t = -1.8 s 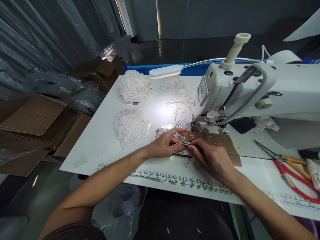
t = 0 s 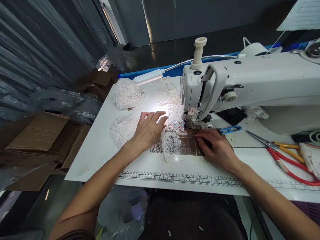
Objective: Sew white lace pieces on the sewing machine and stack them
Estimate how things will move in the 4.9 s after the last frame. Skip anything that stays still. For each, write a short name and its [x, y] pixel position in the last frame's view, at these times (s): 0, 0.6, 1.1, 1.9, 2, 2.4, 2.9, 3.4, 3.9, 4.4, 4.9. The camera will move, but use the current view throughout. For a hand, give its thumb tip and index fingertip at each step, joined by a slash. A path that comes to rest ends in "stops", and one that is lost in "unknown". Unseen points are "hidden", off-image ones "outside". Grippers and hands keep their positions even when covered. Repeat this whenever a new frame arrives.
white lace piece: [170, 141] [173, 143] [173, 152] [174, 138] [175, 137] [176, 137] [171, 137] [172, 135] stops
left hand: [164, 126]/[169, 123] [178, 137]/[176, 138] [174, 149]/[171, 149] [177, 139]/[177, 132] [176, 144]/[176, 144] [176, 145]/[178, 144] [179, 148]/[179, 150] [181, 150]/[180, 146] [179, 143]/[179, 145] [180, 145]/[181, 145] [181, 146]/[182, 146]
right hand: [199, 142]/[195, 138] [193, 145]/[188, 137] [180, 153]/[178, 156] [188, 138]/[183, 133] [190, 138]/[182, 133] [191, 137]/[183, 131] [193, 134]/[185, 129] [188, 136]/[181, 129] [196, 139]/[185, 132] [192, 138]/[184, 132] [199, 140]/[187, 134]

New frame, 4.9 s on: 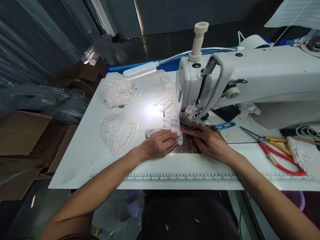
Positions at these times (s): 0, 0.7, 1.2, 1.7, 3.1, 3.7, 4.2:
white lace piece: [169, 132] [172, 134] [171, 132] [172, 131] [170, 126] [170, 125] [170, 121]
left hand: [177, 145]/[178, 144] [178, 144]/[177, 135] [177, 144]/[178, 133] [176, 144]/[179, 133] [177, 137]/[180, 128] [177, 135]/[179, 128] [177, 134]/[180, 129]
right hand: [196, 138]/[183, 132] [192, 144]/[180, 142] [191, 144]/[181, 142] [191, 145]/[181, 142] [190, 140]/[180, 136] stops

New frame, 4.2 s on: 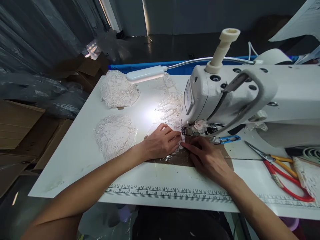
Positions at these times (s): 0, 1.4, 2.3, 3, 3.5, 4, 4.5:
white lace piece: [173, 129] [171, 124] [173, 124] [173, 123] [171, 121] [171, 119] [172, 118]
left hand: [179, 144]/[182, 139] [178, 133]/[178, 136] [179, 141]/[183, 140] [180, 142]/[182, 142] [179, 144]/[180, 143] stops
right hand: [193, 152]/[182, 145] [192, 148]/[183, 138] [192, 152]/[182, 144] [195, 145]/[185, 139] [192, 148]/[182, 139] [192, 146]/[183, 137] [196, 141]/[190, 137]

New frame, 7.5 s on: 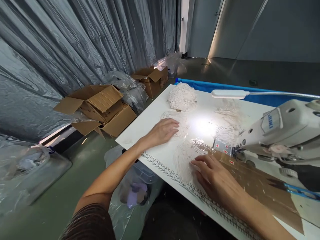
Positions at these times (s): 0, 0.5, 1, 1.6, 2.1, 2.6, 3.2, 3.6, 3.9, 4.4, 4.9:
white lace piece: [193, 160] [215, 167] [215, 167] [207, 165] [206, 162] [206, 163] [216, 169] [219, 171] [222, 170] [213, 163] [215, 159]
left hand: [179, 133]/[181, 131] [179, 134]/[177, 131] [198, 158]/[195, 158] [195, 146]/[194, 150] [176, 115]/[176, 114] [184, 130]/[179, 117] [215, 158]/[220, 154] [221, 156]/[216, 155] [237, 175]/[235, 175] [219, 145]/[224, 140] [226, 178]/[235, 162]
right hand: [198, 173]/[191, 169] [226, 178]/[223, 176] [221, 179]/[220, 175] [223, 177]/[221, 176] [224, 178]/[221, 175] [224, 179]/[221, 178] [230, 182]/[225, 184] [246, 174]/[239, 177] [239, 186]/[227, 165] [234, 166]/[233, 170] [234, 166]/[235, 167]

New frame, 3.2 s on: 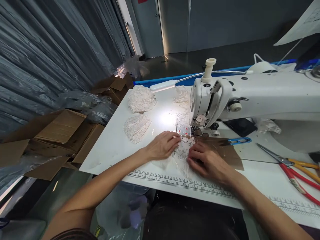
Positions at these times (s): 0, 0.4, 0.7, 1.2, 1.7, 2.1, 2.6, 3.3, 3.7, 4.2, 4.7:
white lace piece: [181, 153] [184, 154] [182, 152] [178, 149] [180, 144] [182, 143] [180, 143] [182, 141] [179, 139] stops
left hand: [178, 145]/[181, 139] [182, 140]/[180, 141] [192, 151]/[192, 152] [175, 132]/[179, 126] [190, 157]/[194, 140] [187, 143]/[189, 138] [190, 149]/[190, 148] [188, 147]/[191, 147] [188, 146]/[189, 147] [189, 146]/[191, 146] [189, 146]/[191, 145]
right hand: [191, 159]/[190, 163] [199, 148]/[197, 152] [194, 161]/[187, 146] [192, 145]/[194, 148] [194, 144]/[196, 145] [195, 145]/[198, 144] [196, 148]/[192, 146] [198, 146]/[191, 140] [201, 144]/[195, 136] [203, 144]/[195, 136] [201, 152]/[191, 148]

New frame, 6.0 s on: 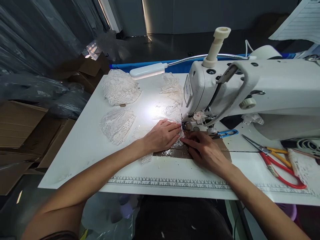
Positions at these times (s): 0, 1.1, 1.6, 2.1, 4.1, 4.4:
white lace piece: [168, 135] [167, 130] [168, 131] [168, 128] stops
left hand: [180, 137]/[182, 132] [179, 138]/[183, 132] [180, 138]/[183, 131] [180, 135]/[183, 129] [178, 140]/[179, 138] [174, 139]/[176, 142]
right hand: [191, 147]/[181, 141] [190, 146]/[181, 140] [191, 146]/[181, 139] [190, 144]/[181, 137] [244, 221]/[233, 218] [220, 138]/[215, 128]

